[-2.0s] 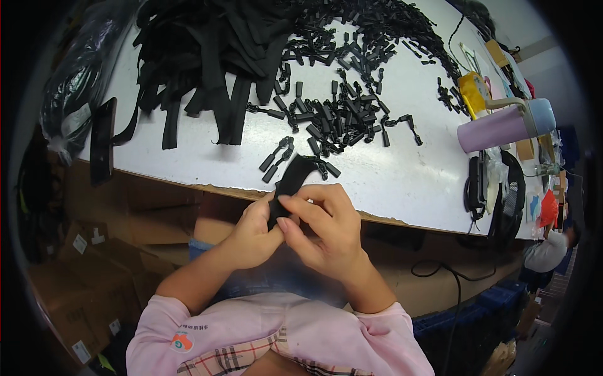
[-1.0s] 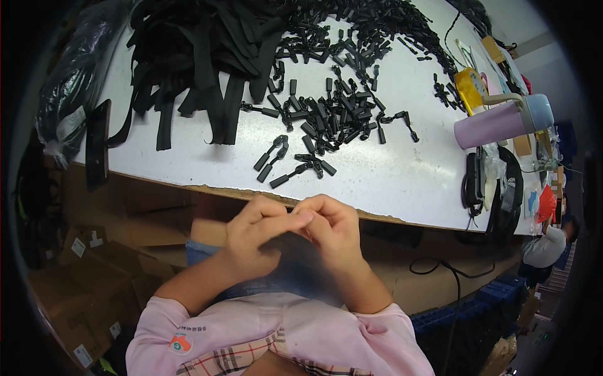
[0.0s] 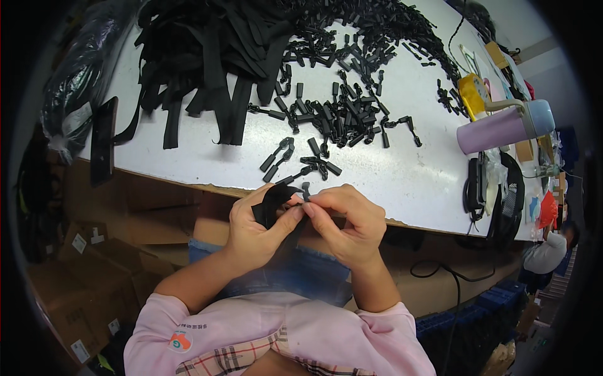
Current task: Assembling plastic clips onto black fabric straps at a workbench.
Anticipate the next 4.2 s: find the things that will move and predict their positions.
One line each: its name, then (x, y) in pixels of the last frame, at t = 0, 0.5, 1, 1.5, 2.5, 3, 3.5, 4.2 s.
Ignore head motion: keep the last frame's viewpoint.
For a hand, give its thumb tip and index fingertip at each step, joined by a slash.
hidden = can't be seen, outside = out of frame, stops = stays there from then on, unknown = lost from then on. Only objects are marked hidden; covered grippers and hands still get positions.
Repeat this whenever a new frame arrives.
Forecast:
black plastic clip: (305, 193) (302, 197) (310, 213) (309, 210) (308, 207) (306, 206) (308, 206) (304, 202)
right hand: (312, 206)/(317, 199) (305, 211)/(311, 202) (313, 216)/(314, 215) (313, 214)/(315, 212) (308, 212)/(314, 208) (307, 214)/(313, 212) (309, 211)/(312, 208) (307, 207)/(312, 206)

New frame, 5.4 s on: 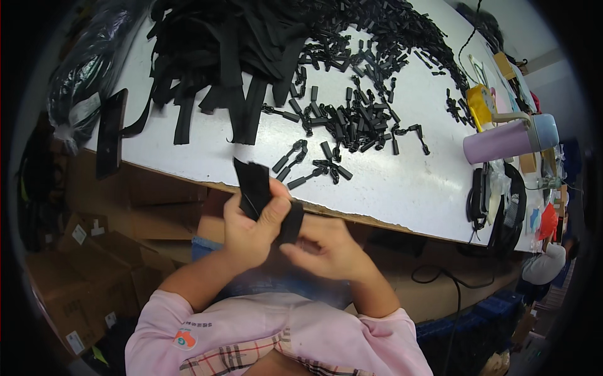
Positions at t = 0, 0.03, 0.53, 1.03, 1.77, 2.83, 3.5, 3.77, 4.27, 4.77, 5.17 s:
bunch of black fabric straps: (256, 190) (257, 187) (196, 169) (216, 147) (249, 116) (194, 159) (229, 119) (275, 98) (136, 72) (211, 28) (197, 19)
left hand: (288, 203)/(288, 202) (285, 198)/(287, 198) (220, 160)/(222, 151) (237, 148)/(254, 127) (259, 119)/(243, 118) (199, 167)/(205, 150) (260, 120)/(232, 81) (268, 94)/(269, 73) (128, 28)/(152, 27) (251, 11)/(251, 18) (222, 4)/(233, 7)

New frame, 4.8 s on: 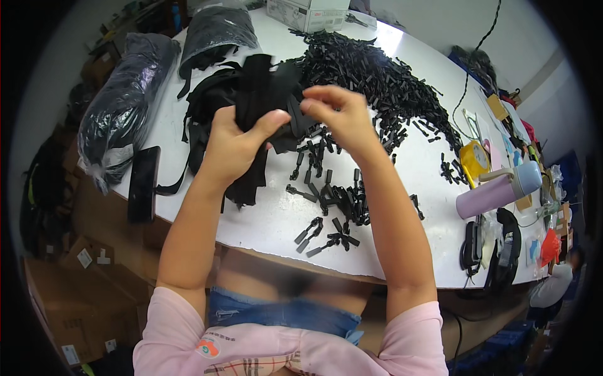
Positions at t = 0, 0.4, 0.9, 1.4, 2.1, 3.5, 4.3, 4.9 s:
bunch of black fabric straps: (251, 122) (237, 108) (315, 131) (299, 106) (233, 101) (260, 220) (122, 218) (220, 91)
black fabric strap: hidden hidden (294, 191) (294, 191) (309, 185) (291, 208) hidden hidden
left hand: (284, 112)/(283, 115) (258, 99)/(267, 100) (339, 162)/(339, 142) (324, 114)/(306, 112) (265, 83)/(265, 94) (270, 217)/(268, 199) (108, 197)/(127, 191) (267, 59)/(246, 59)
right hand: (303, 107)/(306, 99) (311, 138)/(320, 132) (359, 133)/(354, 136) (343, 116)/(343, 107) (364, 181)/(358, 169) (309, 188)/(297, 178) (245, 145)/(233, 140) (309, 64)/(304, 67)

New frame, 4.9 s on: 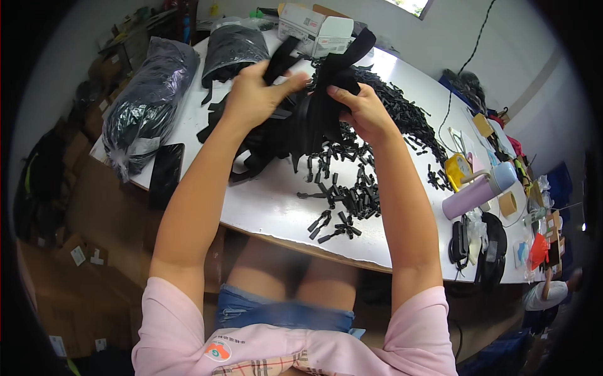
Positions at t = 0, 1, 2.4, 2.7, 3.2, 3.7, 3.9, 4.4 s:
bunch of black fabric straps: (264, 99) (313, 139) (298, 216) (290, 216) (322, 236) (313, 231) (323, 245) (297, 237)
black fabric strap: (341, 70) (445, 136) (349, 204) hidden hidden hidden hidden hidden
left hand: (305, 80)/(284, 78) (336, 132)/(333, 124) (319, 220)/(321, 217) (309, 222)/(312, 225) (321, 244)/(321, 229) (317, 241)/(331, 238) (333, 281)/(337, 260) (309, 229)/(312, 219)
right hand: (331, 87)/(326, 89) (471, 132)/(465, 136) (368, 228)/(377, 205) (310, 251)/(311, 229) (378, 244)/(374, 239) (327, 231)/(328, 225) (326, 228)/(338, 192) (296, 289)/(291, 269)

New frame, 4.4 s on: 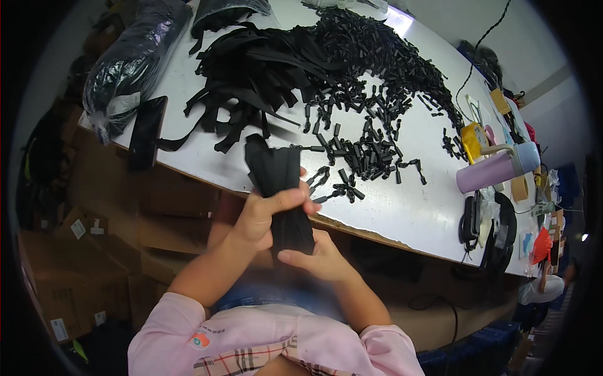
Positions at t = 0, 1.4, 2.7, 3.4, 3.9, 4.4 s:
bunch of black fabric straps: (285, 197) (244, 188) (324, 185) (262, 142) (271, 150) (266, 138)
heap of black plastic clips: (369, 156) (369, 156) (369, 156) (357, 148) (362, 145) (361, 135)
left hand: (298, 189)/(303, 176) (213, 136)/(227, 149) (324, 241)/(334, 219) (285, 170)/(292, 177) (281, 177)/(292, 180) (283, 165)/(293, 171)
right hand: (282, 260)/(279, 235) (316, 234)/(309, 222) (346, 228)/(341, 222) (357, 149)/(375, 118) (366, 75)/(379, 63) (371, 121)/(389, 97)

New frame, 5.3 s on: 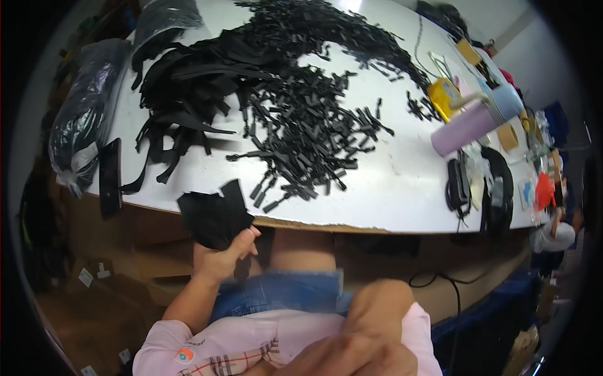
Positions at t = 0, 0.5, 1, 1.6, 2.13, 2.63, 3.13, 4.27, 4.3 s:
bunch of black fabric straps: (219, 220) (253, 223) (235, 229) (231, 217) (242, 229) (239, 227) (230, 220) stops
black plastic clip: hidden hidden (296, 189) (296, 190) (280, 224) (271, 219) (274, 234) stops
left hand: (248, 232)/(252, 231) (277, 245)/(283, 244) (278, 255)/(274, 237) (262, 234)/(265, 231) (275, 237)/(275, 227) (273, 237)/(273, 225) (264, 236)/(268, 220) (267, 239)/(268, 227) (267, 239)/(268, 226)
right hand: outside (287, 239)/(289, 214) (284, 249)/(285, 245) (312, 200)/(310, 191) (287, 227)/(288, 219) (284, 230)/(282, 223) (281, 239)/(281, 237) (278, 236)/(279, 233) (278, 236)/(279, 232)

